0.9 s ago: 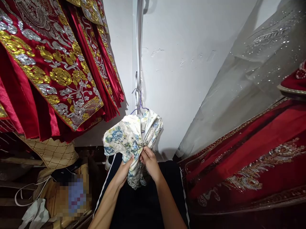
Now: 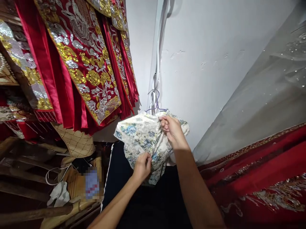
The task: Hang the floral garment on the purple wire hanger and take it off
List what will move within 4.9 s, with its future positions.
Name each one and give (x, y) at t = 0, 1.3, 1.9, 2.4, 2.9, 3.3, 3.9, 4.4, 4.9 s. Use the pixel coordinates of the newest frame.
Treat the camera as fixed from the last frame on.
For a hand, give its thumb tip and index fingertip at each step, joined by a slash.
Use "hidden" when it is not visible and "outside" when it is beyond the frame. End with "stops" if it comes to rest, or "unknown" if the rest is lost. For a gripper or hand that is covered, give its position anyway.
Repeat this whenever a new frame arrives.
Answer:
white and blue floral garment: (149, 140) (160, 140) (159, 147) (165, 166) (156, 155) (160, 154) (155, 149) (163, 144) (155, 145)
purple wire hanger: (155, 111) (155, 111) (155, 111) (155, 111) (155, 111) (155, 111) (168, 119) (161, 113) (157, 112)
left hand: (151, 158)/(151, 161) (137, 144)/(136, 145) (156, 146)/(159, 146) (162, 157)/(156, 163) (141, 154)/(142, 148) (148, 161)/(145, 164) (138, 121)/(142, 117) (135, 115)/(133, 114) (132, 117)/(131, 120)
right hand: (162, 117)/(160, 120) (155, 157)/(155, 165) (162, 144)/(150, 149) (174, 157)/(173, 159) (162, 126)/(158, 124) (171, 129)/(173, 134) (170, 136)/(168, 134) (192, 128)/(190, 130) unknown

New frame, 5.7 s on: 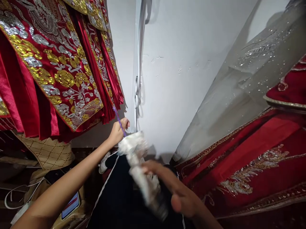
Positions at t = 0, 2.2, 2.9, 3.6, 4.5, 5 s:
white and blue floral garment: (142, 169) (125, 145) (128, 145) (135, 143) (125, 142) (135, 151)
purple wire hanger: (120, 123) (135, 115) stops
left hand: (128, 120)/(130, 127) (124, 167)/(126, 159) (126, 165)/(127, 163) (134, 161)/(134, 162) (95, 116)/(97, 114) (116, 143)/(117, 143)
right hand: (168, 201)/(146, 167) (131, 154)/(130, 157) (135, 156)/(136, 163) (134, 137)/(132, 142) (132, 140)/(131, 145) (129, 167)/(130, 175)

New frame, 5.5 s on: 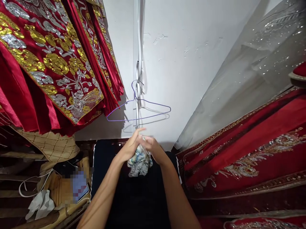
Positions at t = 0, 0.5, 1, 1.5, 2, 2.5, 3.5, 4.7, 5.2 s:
white and blue floral garment: (140, 160) (129, 146) (132, 141) (136, 142) (143, 134) (140, 137) (131, 137) (134, 132) (137, 132)
purple wire hanger: (138, 111) (138, 111) (138, 111) (140, 110) (136, 101) (135, 102) (144, 111) (142, 104) (142, 104)
left hand: (142, 136)/(146, 130) (112, 143)/(109, 146) (111, 130)/(104, 132) (114, 116)/(118, 111) (110, 106)/(109, 107) (116, 109)/(115, 110) (107, 114)/(113, 113) (134, 152)/(133, 144) (138, 152)/(138, 154)
right hand: (139, 143)/(138, 146) (143, 121)/(143, 125) (148, 121)/(150, 125) (158, 124)/(162, 110) (175, 109)/(175, 110) (167, 112)/(158, 113) (159, 126)/(165, 107) (136, 147)/(134, 152) (143, 113)/(141, 117)

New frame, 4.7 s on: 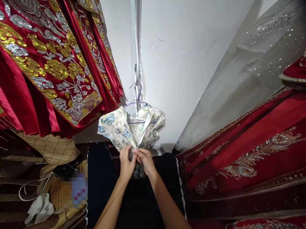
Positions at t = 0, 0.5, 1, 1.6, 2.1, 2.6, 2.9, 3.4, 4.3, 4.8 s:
white and blue floral garment: (133, 134) (136, 134) (137, 139) (146, 137) (149, 140) (151, 152) (144, 150) (133, 148) (132, 146) (146, 137)
purple wire hanger: (137, 110) (137, 110) (137, 110) (137, 110) (137, 110) (137, 110) (137, 110) (137, 110) (142, 116) (140, 107)
left hand: (134, 155)/(132, 146) (137, 154)/(138, 156) (139, 115)/(140, 115) (128, 144)/(126, 141) (142, 140)/(144, 136) (152, 140)/(150, 147) (132, 152)/(126, 156) (105, 134)/(107, 130) (120, 117)/(125, 110) (114, 110)/(115, 109)
right hand: (136, 149)/(134, 154) (141, 115)/(139, 119) (140, 118)/(138, 123) (141, 152)/(143, 161) (147, 140)/(137, 143) (150, 161)/(149, 153) (150, 125)/(150, 120) (148, 129)/(146, 129) (143, 137)/(144, 130) (178, 120)/(180, 124)

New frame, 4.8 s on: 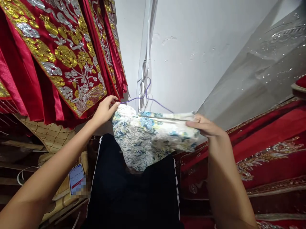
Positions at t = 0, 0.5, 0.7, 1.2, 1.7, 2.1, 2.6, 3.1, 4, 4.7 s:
white and blue floral garment: (148, 135) (143, 135) (148, 132) (130, 171) (139, 133) (142, 134) (142, 134) (137, 131) (140, 135) (140, 134)
purple wire hanger: (147, 104) (145, 102) (152, 96) (168, 116) (141, 99) (149, 108) (148, 101) stops
left hand: (119, 105)/(120, 104) (119, 109)/(116, 114) (122, 100)/(121, 100) (133, 153)/(144, 143) (111, 104)/(111, 97) (140, 142)/(144, 134) (140, 144)/(142, 146) (141, 138)/(147, 126) (139, 114)/(142, 112) (141, 115)/(140, 118)
right hand: (182, 121)/(183, 125) (175, 117)/(166, 120) (182, 114)/(178, 117) (149, 165)/(144, 152) unknown

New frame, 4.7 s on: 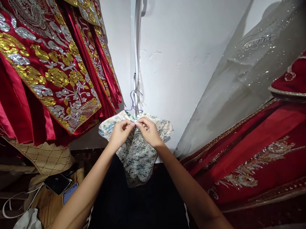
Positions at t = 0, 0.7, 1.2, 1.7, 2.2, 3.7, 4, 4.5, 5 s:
white and blue floral garment: (136, 145) (151, 145) (134, 154) (131, 171) (138, 170) (134, 152) (133, 149) (145, 143) (139, 145)
purple wire hanger: (134, 111) (144, 122) (133, 120) (133, 120) (133, 120) (133, 120) (142, 120) (137, 114) (134, 112)
left hand: (135, 125)/(135, 128) (131, 127)/(126, 121) (105, 127)/(109, 128) (129, 152)/(129, 151) (127, 143)/(134, 146) (112, 132)/(108, 135) (114, 122)/(118, 116) (112, 117)/(111, 115) (114, 119)/(112, 120)
right hand: (137, 124)/(136, 125) (194, 135)/(190, 139) (161, 149)/(161, 150) (136, 153)/(131, 158) (128, 155)/(128, 155) (151, 133)/(153, 136) (152, 134)/(148, 132) (170, 124)/(170, 126) (177, 113)/(165, 115)

